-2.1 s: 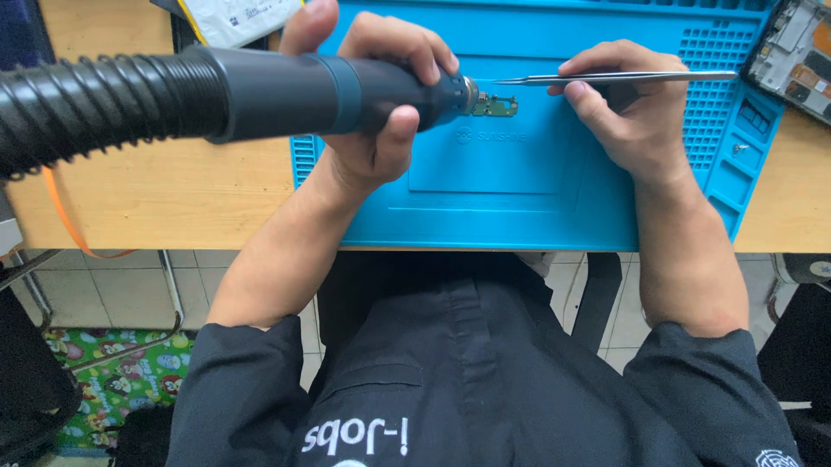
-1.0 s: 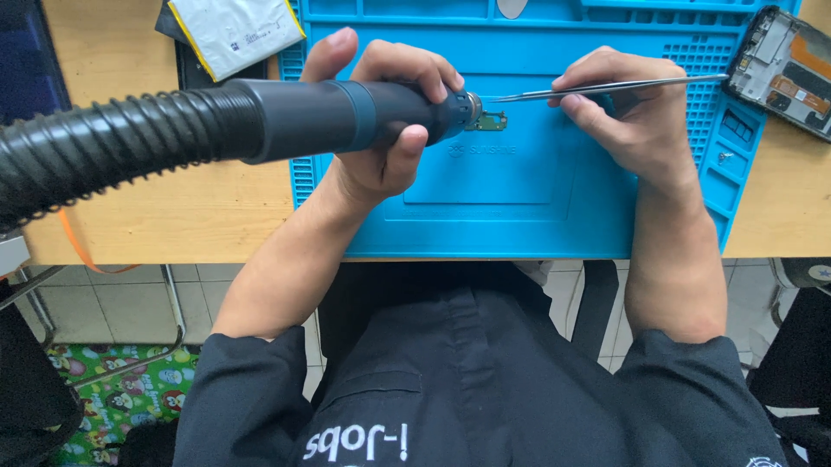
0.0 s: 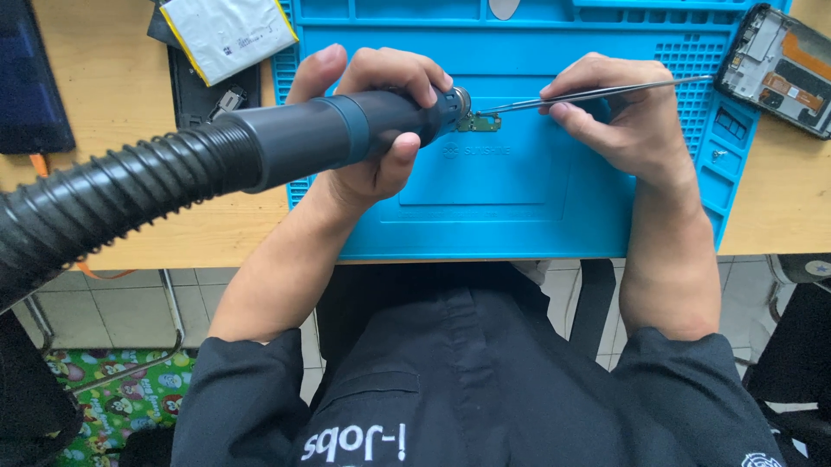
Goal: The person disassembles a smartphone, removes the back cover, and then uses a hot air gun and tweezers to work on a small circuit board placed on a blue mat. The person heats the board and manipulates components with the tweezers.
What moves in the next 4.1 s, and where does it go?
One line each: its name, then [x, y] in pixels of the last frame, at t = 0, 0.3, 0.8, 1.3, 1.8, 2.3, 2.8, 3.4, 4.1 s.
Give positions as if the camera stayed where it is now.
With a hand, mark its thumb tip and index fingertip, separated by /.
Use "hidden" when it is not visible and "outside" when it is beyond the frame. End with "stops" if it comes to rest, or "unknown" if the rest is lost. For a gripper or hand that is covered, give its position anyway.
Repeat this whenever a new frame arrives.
metal tweezers: [597, 93] [592, 96] [589, 99] [599, 93] [625, 68] [611, 83] [598, 82] [598, 81] [604, 69]
right hand: [548, 105]/[541, 94] [543, 108]/[539, 95] [542, 111]/[539, 99] [549, 102]/[545, 90] [585, 72]/[573, 52] [561, 80]/[569, 63] [557, 80]/[553, 63] [560, 78]/[553, 63] [586, 66]/[566, 44]

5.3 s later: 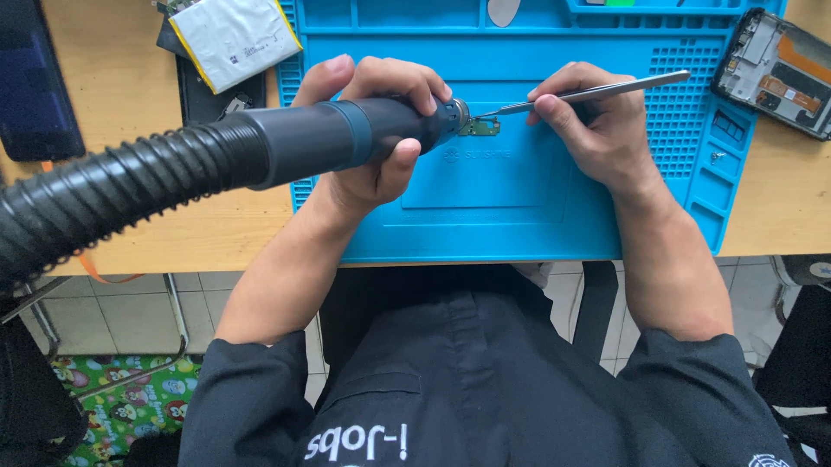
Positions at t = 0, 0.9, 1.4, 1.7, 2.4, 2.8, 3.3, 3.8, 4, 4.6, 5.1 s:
black hot air gun: [356, 134] [351, 135] [349, 133] [340, 137] [350, 149] [349, 137] [353, 141] [357, 137] [359, 134] [348, 138] [342, 150]
metal tweezers: [584, 95] [617, 68] [620, 66] [615, 68] [623, 70] [625, 68] [609, 73] [610, 72] [614, 72] [602, 78] [602, 75]
left hand: [409, 152]/[345, 70] [406, 151]/[353, 74] [401, 158]/[354, 83] [397, 156]/[337, 84] [407, 165]/[345, 96] [408, 152]/[365, 82] [412, 161]/[353, 86] [415, 161]/[358, 85] [413, 154]/[357, 79] [411, 154]/[367, 84] [413, 166]/[401, 108]
right hand: [536, 101]/[531, 96] [583, 67]/[565, 59] [596, 66]/[562, 52] [591, 68]/[561, 57] [597, 67]/[566, 58] [600, 64]/[567, 62] [579, 70]/[549, 88] [578, 71]/[548, 88] [585, 69]/[553, 82] [572, 75]/[553, 74] [572, 78]/[548, 71]

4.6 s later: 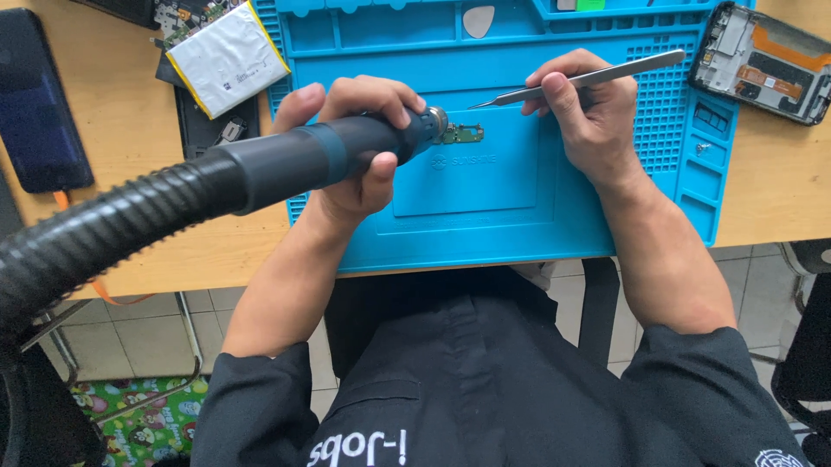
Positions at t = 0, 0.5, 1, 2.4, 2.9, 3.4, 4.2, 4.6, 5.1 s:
metal tweezers: [579, 80] [578, 78] [567, 79] [564, 95] [602, 73] [565, 109] [565, 106] [572, 105] [576, 104]
left hand: [389, 164]/[342, 101] [391, 175]/[381, 122] [377, 172]/[313, 111] [376, 165]/[353, 108] [376, 171]/[308, 105] [377, 158]/[366, 102] [383, 162]/[331, 96] [387, 158]/[321, 91] [390, 158]/[322, 92]
right hand: [549, 80]/[532, 80] [548, 82]/[526, 78] [524, 89]/[521, 64] [515, 106]/[507, 91] [579, 71]/[563, 44] [508, 120]/[503, 110] [510, 119]/[505, 111] [517, 117]/[511, 110] [518, 116]/[513, 111]

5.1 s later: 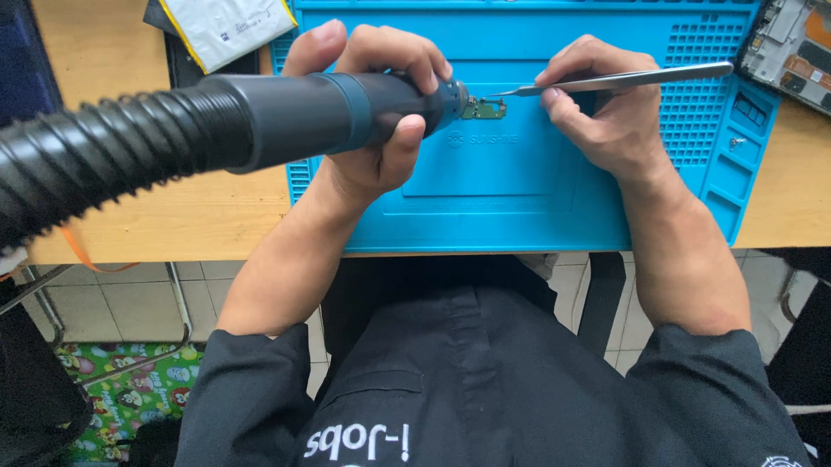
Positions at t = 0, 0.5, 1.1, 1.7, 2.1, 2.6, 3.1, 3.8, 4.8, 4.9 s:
metal tweezers: [610, 80] [605, 85] [602, 86] [591, 93] [587, 95] [621, 75] [613, 71] [607, 85] [630, 55] [631, 47]
left hand: [413, 124]/[343, 36] [420, 125]/[353, 36] [410, 125]/[345, 33] [412, 122]/[346, 34] [411, 124]/[346, 32] [422, 134]/[360, 39] [418, 133]/[348, 41] [421, 130]/[357, 40] [412, 134]/[339, 44] [418, 133]/[347, 47]
right hand: [545, 91]/[540, 84] [540, 96]/[536, 88] [536, 98]/[530, 88] [530, 101]/[525, 92] [529, 102]/[523, 94] [554, 76]/[544, 65] [550, 70]/[548, 48] [544, 89]/[539, 86] [596, 50]/[574, 24] [601, 47]/[581, 14]

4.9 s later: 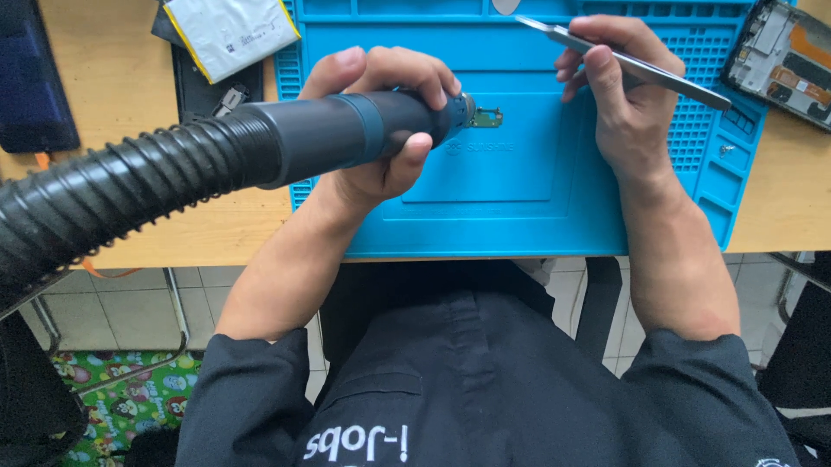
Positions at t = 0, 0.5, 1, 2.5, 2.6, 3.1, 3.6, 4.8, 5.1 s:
black hot air gun: [362, 127] [363, 121] [349, 117] [356, 121] [358, 127] [359, 122] [360, 124] [336, 120] [307, 93]
metal tweezers: [625, 61] [603, 97] [582, 108] [588, 99] [587, 104] [587, 102] [586, 103] [516, 120] [509, 118]
small green circuit board: [479, 118] [479, 118] [479, 118] [479, 118] [479, 118] [479, 118] [479, 118] [461, 125] [456, 122]
left hand: [421, 143]/[355, 62] [422, 142]/[359, 56] [409, 136]/[345, 53] [416, 142]/[349, 56] [417, 144]/[351, 60] [418, 139]/[355, 57] [418, 140]/[353, 58] [397, 126]/[326, 53] [373, 97]/[327, 45]
right hand: [596, 61]/[576, 30] [540, 99]/[536, 89] [524, 114]/[518, 103] [529, 106]/[525, 94] [530, 106]/[526, 95] [526, 110]/[521, 97] [527, 110]/[522, 100] [479, 124]/[491, 101] [481, 115]/[482, 94]

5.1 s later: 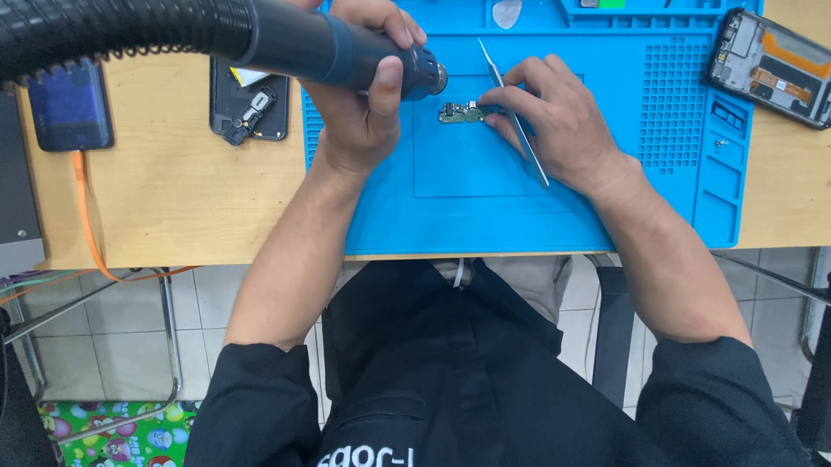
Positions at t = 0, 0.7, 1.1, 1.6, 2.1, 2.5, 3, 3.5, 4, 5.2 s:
black hot air gun: [335, 52] [335, 35] [327, 27] [330, 42] outside outside outside [253, 9] [286, 44] [291, 81]
metal tweezers: [513, 114] [515, 56] [534, 58] [567, 46] outside [548, 65] [495, 52] [482, 105] [520, 110] [587, 71]
small green circuit board: [465, 114] [470, 58] [480, 59] [483, 53] [483, 53] [483, 53] [464, 60] [455, 107] [464, 108] [464, 108]
left hand: [394, 58]/[355, 7] [385, 38]/[354, 5] [381, 42]/outside [394, 48]/[405, 7] outside [310, 22]/outside outside [292, 22]/outside [335, 60]/outside [372, 89]/[388, 65]
right hand: [486, 114]/[487, 93] [481, 50]/[489, 30] [495, 70]/[502, 44] [535, 47]/[523, 9] [584, 4]/outside [532, 35]/[507, 24] [472, 70]/[479, 53] [466, 118]/[463, 110] [494, 94]/[487, 92] [514, 79]/[496, 78]

